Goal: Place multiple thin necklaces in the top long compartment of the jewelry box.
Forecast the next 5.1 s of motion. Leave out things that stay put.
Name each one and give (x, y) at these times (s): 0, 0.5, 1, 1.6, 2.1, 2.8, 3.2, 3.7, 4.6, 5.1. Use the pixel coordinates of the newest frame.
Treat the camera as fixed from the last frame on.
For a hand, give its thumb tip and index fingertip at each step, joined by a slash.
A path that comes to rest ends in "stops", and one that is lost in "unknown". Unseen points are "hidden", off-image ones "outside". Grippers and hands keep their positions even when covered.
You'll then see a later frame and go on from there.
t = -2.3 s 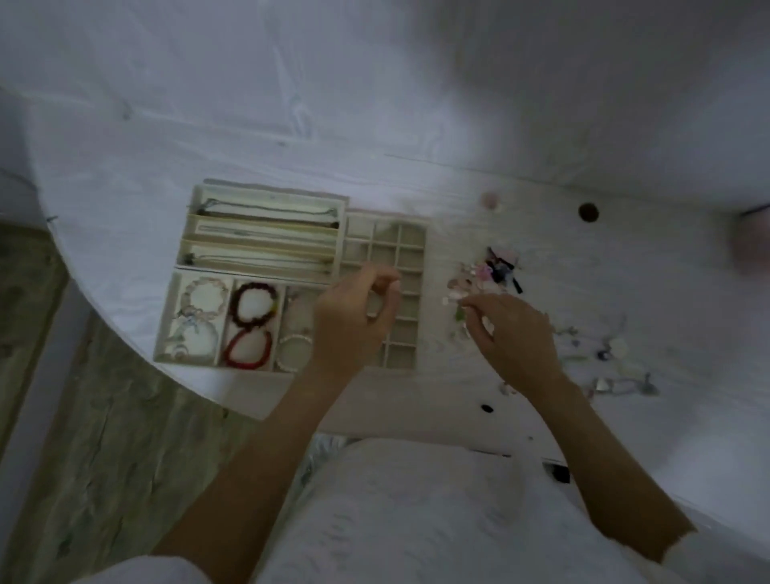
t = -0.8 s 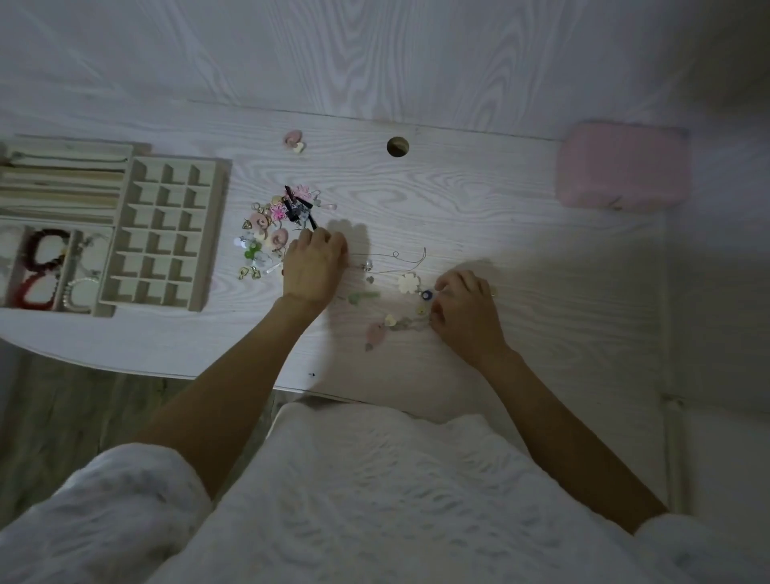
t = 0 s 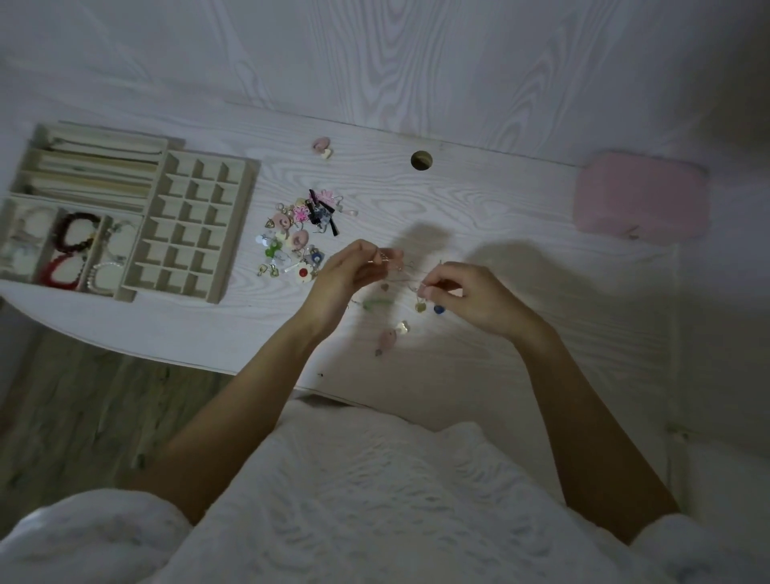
thin silver necklace with small pendant: (407, 277) (364, 247) (157, 218) (82, 160) (94, 177) (82, 175) (84, 174) (85, 175) stops
left hand: (374, 254)/(380, 268) (333, 263)/(336, 261) (76, 224)/(93, 223) (17, 152)/(23, 158) (30, 156)/(26, 157) (18, 163)/(38, 175) (16, 162)/(29, 177) (16, 157)/(18, 179) outside/(18, 141) (274, 294)/(276, 273)
right hand: (423, 288)/(421, 292) (415, 238)/(411, 241) (239, 220)/(238, 213) (144, 171)/(141, 169) (153, 186)/(152, 187) (139, 185)/(155, 198) (144, 184)/(161, 197) (147, 176)/(154, 183) (144, 162)/(150, 158) (322, 311)/(328, 291)

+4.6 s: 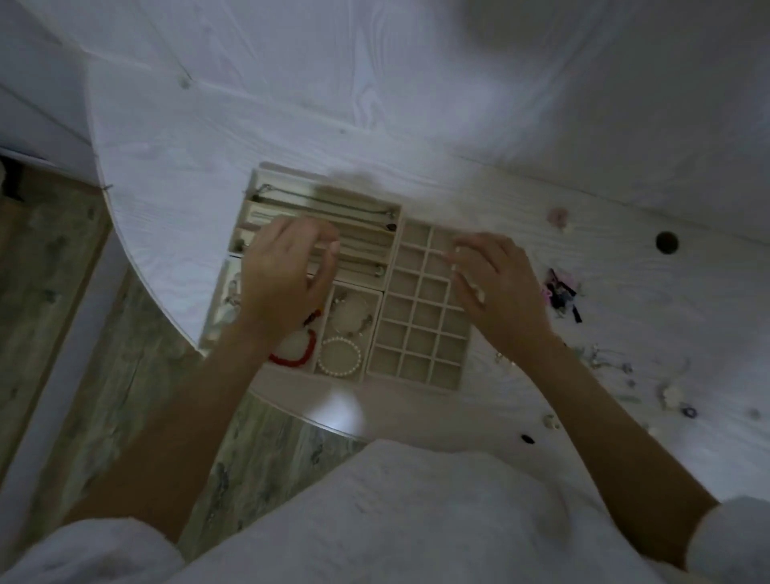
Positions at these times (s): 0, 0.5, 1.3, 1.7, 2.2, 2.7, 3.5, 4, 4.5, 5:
thin silver necklace with charm cluster: (620, 366) (640, 373) (671, 385) (683, 376) outside (697, 388) (329, 273) (309, 262) (307, 262) (326, 267)
left hand: (325, 233)/(328, 235) (528, 391)/(521, 363) (625, 354)/(619, 336) (604, 346)/(604, 334) (689, 401)/(704, 380) (584, 373)/(588, 365) (264, 256)/(263, 250) (250, 241)/(253, 239) (239, 244)/(244, 239) (326, 265)/(331, 245)
right hand: (458, 265)/(452, 255) (563, 406)/(573, 386) (673, 404)/(683, 394) (700, 353)/(697, 358) outside (725, 354)/(717, 348) (423, 271)/(421, 274) (392, 271)/(397, 271) (386, 267)/(393, 270) (356, 248)/(362, 252)

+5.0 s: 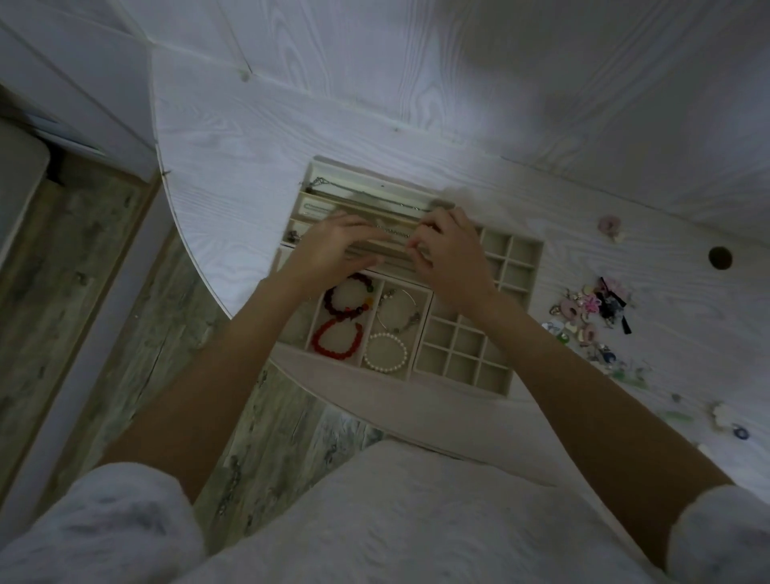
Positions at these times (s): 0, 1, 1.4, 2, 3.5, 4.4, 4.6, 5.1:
thin silver necklace with charm cluster: (387, 259) (367, 259) (366, 259) (354, 256) (355, 257) (369, 261) stops
left hand: (380, 258)/(383, 239) (313, 248)/(314, 244) (309, 241)/(301, 246) (310, 242)/(304, 238) (308, 244)/(295, 243) (324, 238)/(319, 247) (321, 239)/(317, 241) (317, 237)/(312, 240)
right hand: (412, 243)/(415, 248) (425, 282)/(423, 287) (428, 279)/(425, 283) (394, 271)/(390, 275) (394, 271)/(400, 273) (430, 272)/(438, 278) (431, 273)/(434, 275) (431, 276)/(432, 277)

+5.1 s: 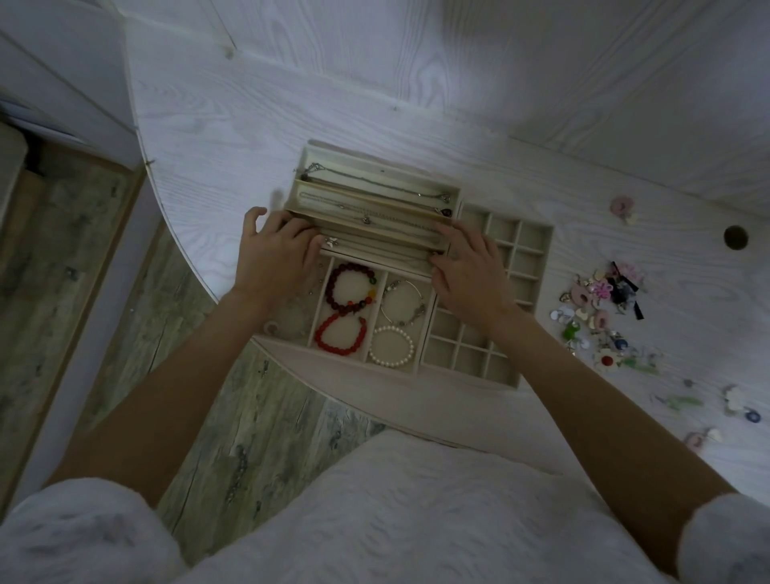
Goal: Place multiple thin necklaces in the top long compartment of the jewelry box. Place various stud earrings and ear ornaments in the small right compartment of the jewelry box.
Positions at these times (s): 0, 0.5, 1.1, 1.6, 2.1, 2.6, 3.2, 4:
thin silver necklace with charm cluster: (369, 250) (369, 252) (368, 251) (349, 244) stops
pink hoop earring with cream bow: (580, 295) (580, 295) (580, 295) (576, 296) (573, 297) (570, 297) (551, 349) (448, 355)
left hand: (315, 229)/(310, 231) (314, 229)/(310, 231) (311, 235)/(310, 230) (395, 262)/(403, 276) (592, 286)/(585, 271) (572, 309)/(564, 300) (560, 357)/(560, 345) (417, 386)/(413, 366)
right hand: (436, 266)/(436, 267) (421, 265)/(423, 278) (427, 262)/(434, 277) (532, 291)/(519, 276) (638, 338)/(630, 312) (635, 313)/(629, 306) (557, 345)/(547, 328) (484, 339)/(470, 331)

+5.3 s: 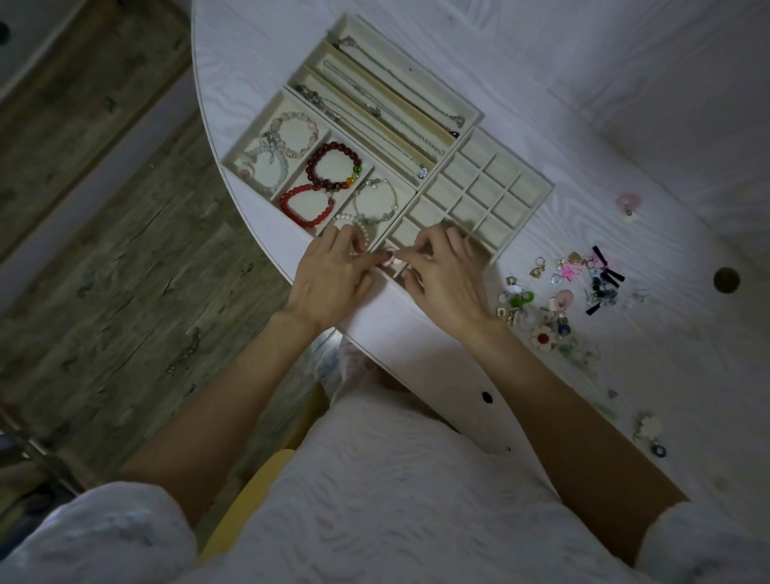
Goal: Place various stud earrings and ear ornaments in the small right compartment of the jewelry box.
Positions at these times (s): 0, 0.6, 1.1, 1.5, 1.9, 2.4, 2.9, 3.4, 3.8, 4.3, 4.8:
pink hoop earring with cream bow: (562, 300) (562, 300) (565, 301) (573, 303) (494, 285) (386, 248) (385, 256) (386, 254) (389, 255) (389, 261) (394, 266)
left hand: (368, 266)/(381, 254) (371, 259)/(384, 253) (484, 310)/(484, 291) (567, 300)/(562, 287) (478, 306)/(481, 287) (370, 259)/(370, 253) (356, 259)/(364, 251) (354, 274)/(369, 257) (351, 267)/(373, 256) (349, 268)/(371, 255) (356, 268)/(380, 252)
right hand: (413, 269)/(405, 251) (439, 259)/(428, 249) (581, 312)/(566, 288) (579, 300)/(577, 305) (493, 293)/(500, 281) (389, 255)/(389, 240) (417, 245)/(404, 229) (395, 257)/(393, 245) (393, 261)/(393, 252) (393, 266)/(390, 258) (415, 273)/(396, 261)

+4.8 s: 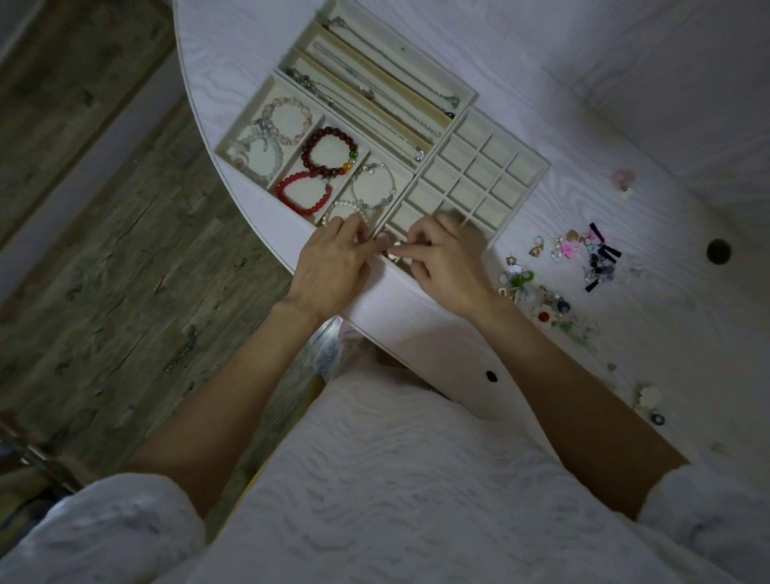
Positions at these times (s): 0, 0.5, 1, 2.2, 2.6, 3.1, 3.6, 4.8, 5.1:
white flower earring: (650, 397) (650, 397) (650, 397) (650, 397) (653, 393) (542, 311) (414, 257) (414, 264) (414, 264)
round blue stud earring: (658, 419) (658, 419) (658, 419) (658, 419) (663, 414) (562, 314) (423, 263) (420, 272) (415, 270)
left hand: (357, 254)/(380, 238) (357, 256)/(382, 236) (353, 258)/(378, 233) (623, 385)/(640, 366) (656, 393)/(656, 378) (527, 308)/(545, 301) (408, 248)/(407, 245) (398, 272)/(402, 269) (396, 269)/(407, 258)
right hand: (416, 257)/(397, 246) (417, 262)/(396, 252) (415, 258)/(404, 251) (659, 427)/(674, 406) (662, 412)/(667, 408) (564, 315)/(568, 311) (426, 262)/(423, 258) (430, 274)/(432, 269) (423, 269)/(426, 263)

